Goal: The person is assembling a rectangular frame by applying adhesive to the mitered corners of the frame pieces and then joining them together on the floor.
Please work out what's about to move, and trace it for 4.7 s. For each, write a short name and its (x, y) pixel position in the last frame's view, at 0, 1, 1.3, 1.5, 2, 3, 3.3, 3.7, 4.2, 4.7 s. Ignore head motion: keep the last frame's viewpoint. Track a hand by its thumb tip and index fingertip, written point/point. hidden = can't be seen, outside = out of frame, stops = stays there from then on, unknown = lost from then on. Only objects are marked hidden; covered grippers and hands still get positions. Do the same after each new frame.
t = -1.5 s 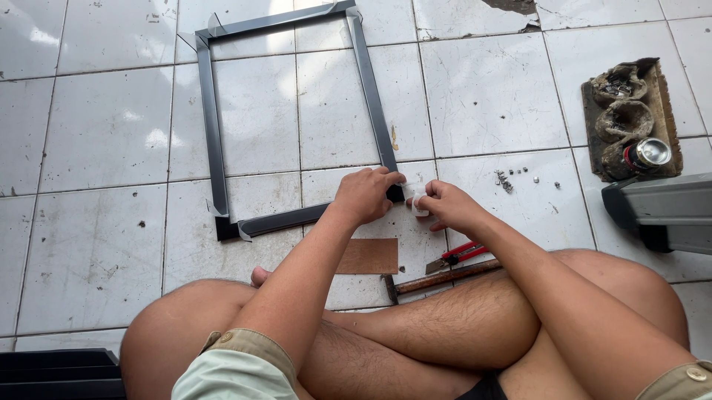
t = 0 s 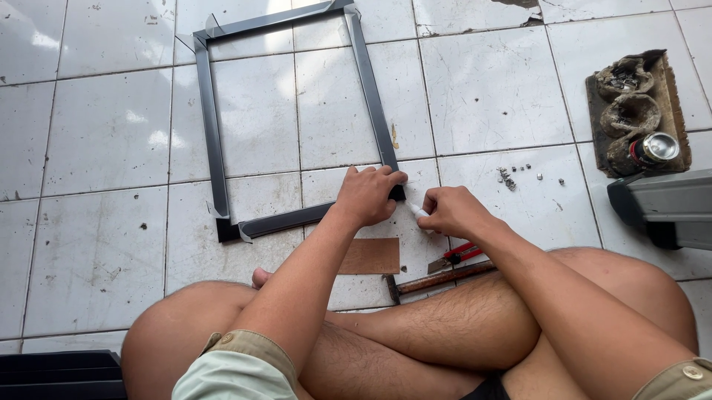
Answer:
small white glue bottle: (419, 211) (419, 212) (426, 205) (446, 178) (456, 172) stops
right hand: (420, 223)/(432, 218) (420, 220)/(431, 217) (428, 216)/(437, 209) (444, 187)/(451, 176) (464, 185)/(478, 167) (413, 204)/(414, 196) (415, 198)/(413, 196) (416, 203)/(414, 199) (425, 186)/(423, 194) (418, 193)/(419, 201)

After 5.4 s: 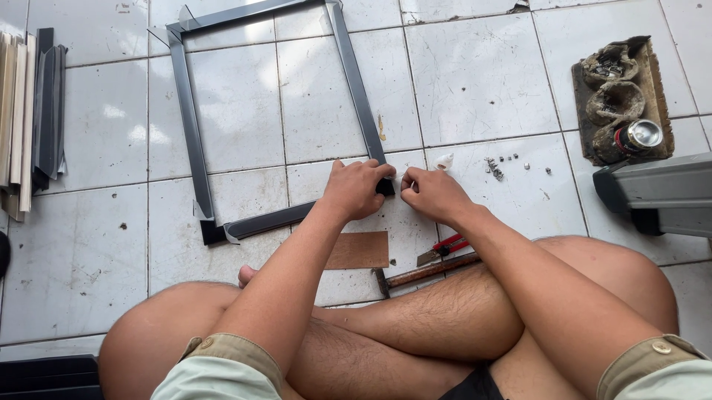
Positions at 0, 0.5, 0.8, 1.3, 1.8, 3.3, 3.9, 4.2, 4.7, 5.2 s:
dark gray rectangular picture frame: (276, 116) (276, 116) (279, 118) (282, 125) (293, 115) (323, 90) (323, 88) (324, 89) (335, 80) (376, 51)
left hand: (376, 196)/(389, 174) (376, 200)/(389, 176) (381, 208)/(389, 162) (324, 217)/(337, 191) (323, 205)/(345, 184) (340, 178)/(322, 178) (338, 177)/(321, 179) (335, 177)/(321, 178) (331, 171)/(317, 171) (330, 156)/(311, 142)
right hand: (410, 192)/(408, 195) (411, 194)/(408, 197) (411, 194)/(407, 197) (406, 198)/(403, 200) (419, 180)/(403, 186) (381, 177)/(387, 183) (390, 167)/(386, 177) (388, 169)/(382, 178) (390, 167)/(382, 172) (385, 177)/(386, 175)

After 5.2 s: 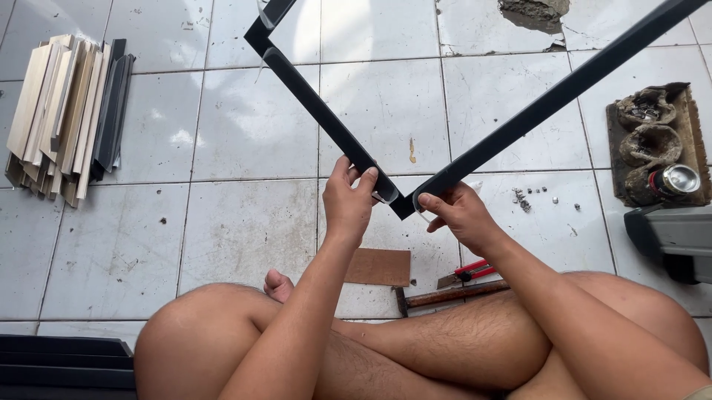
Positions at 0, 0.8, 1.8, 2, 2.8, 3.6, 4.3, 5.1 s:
dark gray rectangular picture frame: (428, 72) (479, 134) (478, 172) (482, 179) (477, 173) (477, 135) (472, 165) (475, 171)
left hand: (372, 171)/(353, 155) (422, 199)/(423, 144) (419, 197)/(415, 181) (421, 200)/(420, 184) (420, 200)/(416, 181) (399, 155)/(367, 133) (404, 168)/(387, 132) (406, 184)/(390, 145)
right hand: (424, 196)/(423, 194) (429, 197)/(431, 200) (501, 185)/(492, 159) (500, 205)/(503, 174) (480, 197)/(487, 161) (436, 198)/(429, 184) (426, 213)/(421, 192) (444, 188)/(444, 174)

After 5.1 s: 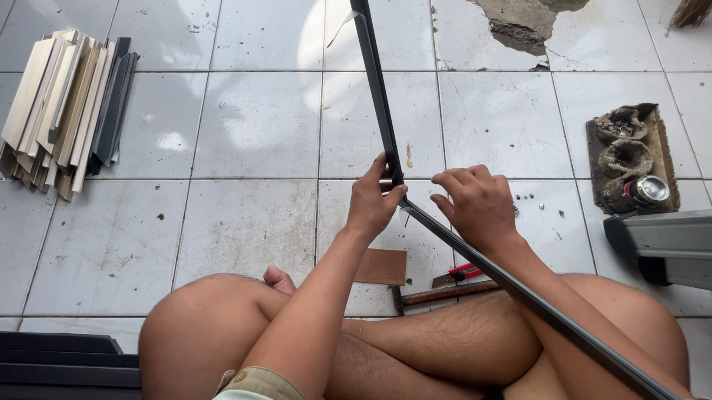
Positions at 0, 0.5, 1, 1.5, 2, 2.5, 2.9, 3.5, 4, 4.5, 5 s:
small white glue bottle: (464, 188) (464, 187) (452, 178) (437, 198) (434, 199) (433, 200) (432, 199) (431, 199) (445, 191) (471, 187) hidden
right hand: (437, 194)/(438, 181) (467, 197)/(488, 172) (446, 180)/(449, 175) (439, 203)/(432, 192) (437, 204)/(430, 191) (436, 206)/(428, 193) (436, 203)/(427, 192) (436, 200)/(428, 191) (440, 197)/(437, 183) (470, 195)/(469, 183) (459, 196)/(448, 184)

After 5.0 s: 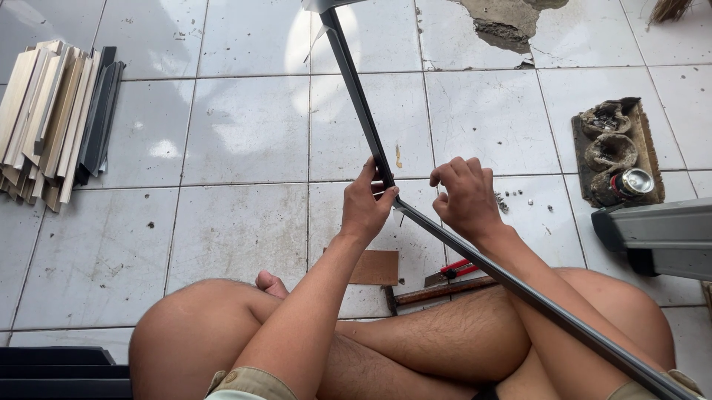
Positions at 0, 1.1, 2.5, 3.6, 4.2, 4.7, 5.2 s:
dark gray rectangular picture frame: (457, 180) (466, 95) (415, 90) stops
left hand: (394, 189)/(379, 156) (402, 182)/(383, 163) (401, 181)/(380, 182) stops
right hand: (449, 194)/(437, 183) (421, 200)/(437, 218) (424, 181)/(430, 192) stops

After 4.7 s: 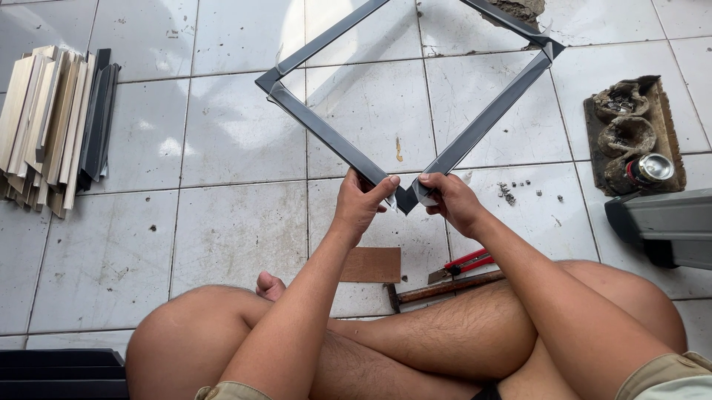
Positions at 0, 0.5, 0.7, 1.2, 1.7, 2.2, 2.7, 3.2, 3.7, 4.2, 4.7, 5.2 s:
dark gray rectangular picture frame: (409, 79) (411, 78) (412, 75) (422, 63) (423, 64) (434, 57) (484, 39) (369, 66) (312, 96) (315, 97) (322, 103) (319, 99)
small white glue bottle: hidden hidden hidden hidden hidden hidden hidden hidden (465, 180) (424, 193) (419, 201) (419, 202)
left hand: (401, 177)/(378, 179) (400, 178)/(378, 179) (400, 178)/(379, 179) (401, 180)/(380, 179) (400, 181)/(380, 179) (401, 179)/(381, 177) (461, 188)/(447, 147) (401, 153)/(387, 129) (349, 163)/(341, 152) (347, 172)/(339, 160) stops
right hand: (421, 178)/(429, 185) (421, 179)/(429, 186) (422, 179)/(428, 188) (423, 181)/(430, 192) (424, 181)/(427, 192) (422, 179)/(428, 193) (417, 172)/(425, 189) (416, 171)/(428, 160) (464, 183)/(461, 174) (416, 204)/(420, 198) (412, 212)/(416, 206) (412, 213)/(416, 208)

